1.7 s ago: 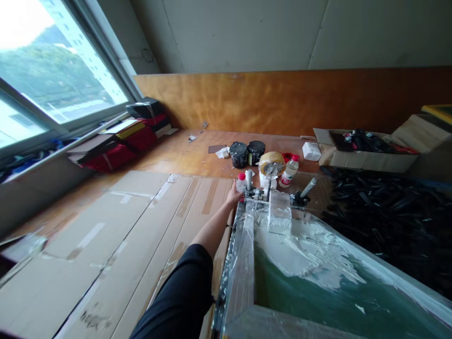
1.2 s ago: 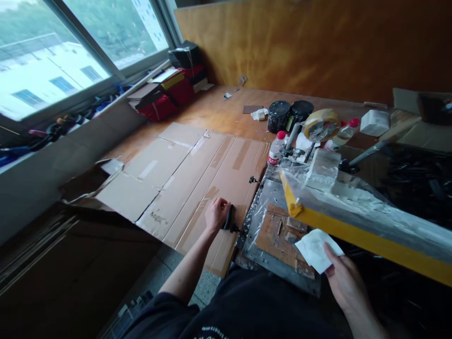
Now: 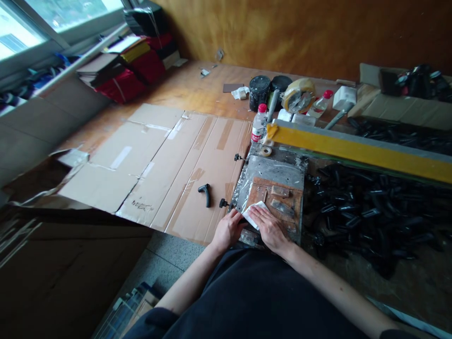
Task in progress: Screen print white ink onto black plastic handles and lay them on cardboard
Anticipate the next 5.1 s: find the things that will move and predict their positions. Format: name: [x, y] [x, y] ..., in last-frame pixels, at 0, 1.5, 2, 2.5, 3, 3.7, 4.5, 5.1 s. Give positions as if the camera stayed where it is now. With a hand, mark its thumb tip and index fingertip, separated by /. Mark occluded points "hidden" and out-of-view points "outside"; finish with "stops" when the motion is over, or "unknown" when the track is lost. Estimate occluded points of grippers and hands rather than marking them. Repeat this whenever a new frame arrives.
yellow-edged screen printing frame: [360, 151] [360, 151] [360, 151] [360, 151] [360, 151] [360, 151] [360, 151] [315, 207]
white wiping tissue: [254, 213] [274, 209] [250, 207] [251, 208] [274, 228] [317, 235] [302, 227] hidden
black plastic handle: [241, 220] [223, 189] [223, 189] [223, 189] [229, 186] [240, 184] hidden hidden
black plastic handle: [206, 193] [202, 190] [238, 219] [241, 219] [225, 192] [235, 189] hidden hidden
left hand: [245, 222]/[245, 222] [209, 195]/[207, 195] [243, 222]/[244, 221] [242, 222]/[244, 221] [225, 198]/[223, 196] [241, 193]/[237, 193] [258, 152]/[262, 140] [264, 223]/[266, 232]
right hand: [259, 223]/[246, 211] [274, 204]/[271, 199] [254, 213]/[240, 203] [255, 218]/[241, 208] [276, 221]/[268, 217] [323, 230]/[319, 222] [309, 221]/[303, 213] [357, 170]/[354, 163]

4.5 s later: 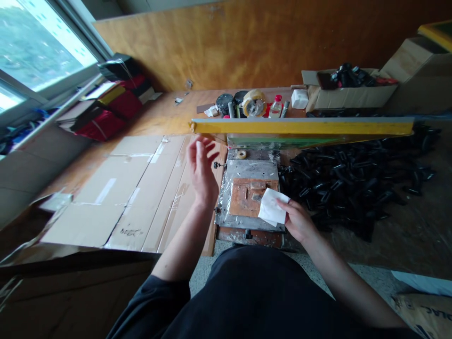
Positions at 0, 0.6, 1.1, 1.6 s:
yellow-edged screen printing frame: [297, 130] [272, 186] [271, 191] [270, 192]
clear block squeegee: [253, 120] [253, 120] [250, 155] [259, 163]
left hand: [202, 147]/[211, 139] [225, 203]/[230, 211] [226, 208]/[233, 212] [226, 208]/[234, 211]
right hand: [275, 200]/[272, 196] [302, 149]/[301, 144] [250, 163]/[252, 158] [258, 172]/[259, 166]

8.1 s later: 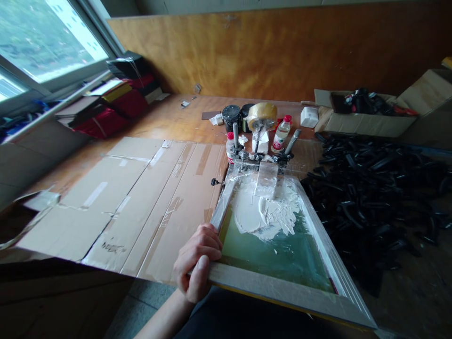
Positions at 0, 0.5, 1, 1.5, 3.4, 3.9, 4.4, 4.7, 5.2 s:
yellow-edged screen printing frame: [274, 231] [277, 231] [298, 228] [315, 227] [315, 206] [318, 216] [310, 226] stops
black plastic handle: hidden hidden hidden hidden hidden [250, 232] [256, 242] stops
left hand: [206, 259]/[223, 261] [205, 259]/[223, 259] [196, 202]/[218, 214] [192, 167]/[220, 185] [189, 176]/[219, 189] [189, 172]/[220, 190] [191, 180]/[217, 197] stops

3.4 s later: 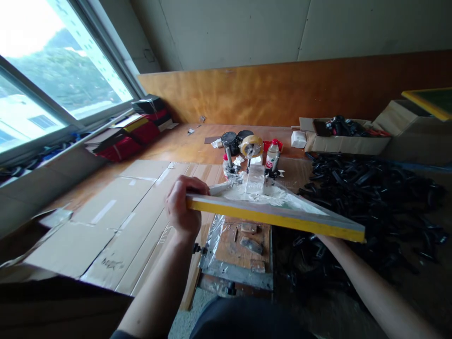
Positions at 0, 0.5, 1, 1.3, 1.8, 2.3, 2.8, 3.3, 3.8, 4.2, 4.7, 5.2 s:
yellow-edged screen printing frame: [268, 205] [256, 212] [250, 217] [253, 218] [251, 219] [249, 216] [245, 248] [243, 247] [242, 246] [248, 238] stops
clear block squeegee: [256, 180] [256, 180] [256, 180] [256, 180] [256, 180] [256, 180] [247, 203] [233, 216] [236, 227] [234, 223] [243, 247] [235, 224]
left hand: [182, 184]/[202, 194] [182, 182]/[202, 195] [182, 187]/[200, 200] [183, 189]/[201, 200] [181, 188]/[202, 200] [182, 183]/[201, 197] [198, 270]/[210, 267] [198, 269]/[209, 267] [195, 270]/[202, 242] [212, 266]/[216, 258] [213, 266]/[215, 258] [211, 266]/[213, 255]
right hand: [297, 206]/[297, 197] [245, 240]/[247, 234] [223, 276]/[220, 255] [229, 252]/[227, 237] [266, 220]/[265, 224] [300, 182]/[299, 178] [251, 202]/[252, 189] [237, 220]/[242, 214] [243, 233]/[248, 228] [238, 227]/[239, 225] [249, 247]/[245, 252] [237, 229]/[234, 224]

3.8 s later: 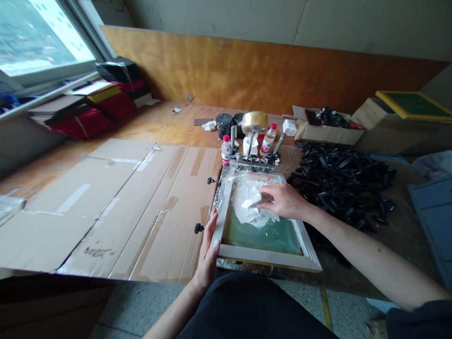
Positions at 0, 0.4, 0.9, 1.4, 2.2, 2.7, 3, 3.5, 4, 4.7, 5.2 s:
yellow-edged screen printing frame: [261, 217] [255, 214] [254, 214] [256, 214] [300, 174] [300, 174] [300, 174] [300, 174] [265, 215] [255, 213] [256, 213]
clear block squeegee: [258, 199] [246, 199] [256, 220] [246, 200] [255, 151] [255, 151] [255, 151] [255, 151] [255, 151] [255, 219] [249, 194]
black plastic handle: hidden hidden hidden hidden [250, 212] [211, 218] [192, 221] stops
black plastic handle: hidden hidden hidden hidden hidden hidden [300, 213] [247, 213] hidden hidden hidden
left hand: [217, 240]/[217, 217] [223, 240]/[223, 234] [224, 240]/[222, 234] [224, 240]/[220, 231] [225, 191]/[234, 188] unknown
right hand: [258, 206]/[263, 201] [246, 204]/[247, 202] [257, 221]/[254, 225] [246, 206]/[242, 201] [256, 214]/[259, 215] [299, 221]/[296, 220] [296, 217]/[296, 215] [249, 214]/[252, 213] [292, 190]/[291, 193] [256, 219]/[255, 223] [246, 202]/[243, 193]

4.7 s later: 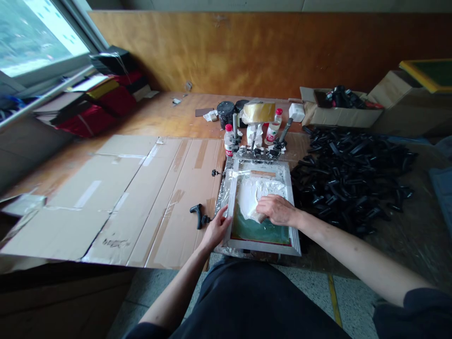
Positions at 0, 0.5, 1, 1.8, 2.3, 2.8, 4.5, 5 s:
yellow-edged screen printing frame: [261, 204] [262, 205] [302, 159] [302, 159] [302, 159] [268, 205] [295, 176] [295, 161]
clear block squeegee: [261, 211] [254, 186] [260, 138] stops
black plastic handle: hidden hidden [258, 204] [186, 216] [193, 213] stops
black plastic handle: hidden hidden hidden hidden [258, 204] hidden [260, 204] [228, 216]
left hand: [231, 217]/[228, 207] [231, 216]/[227, 205] [219, 154]/[235, 157] [196, 214]/[197, 226] [209, 177]/[212, 179] [223, 201]/[228, 196] [214, 164]/[228, 164] [230, 216]/[235, 222]
right hand: [262, 210]/[261, 214] [251, 193]/[248, 184] [281, 185]/[284, 189] [293, 209]/[288, 209] [268, 206]/[257, 199] [301, 186]/[295, 183] unknown

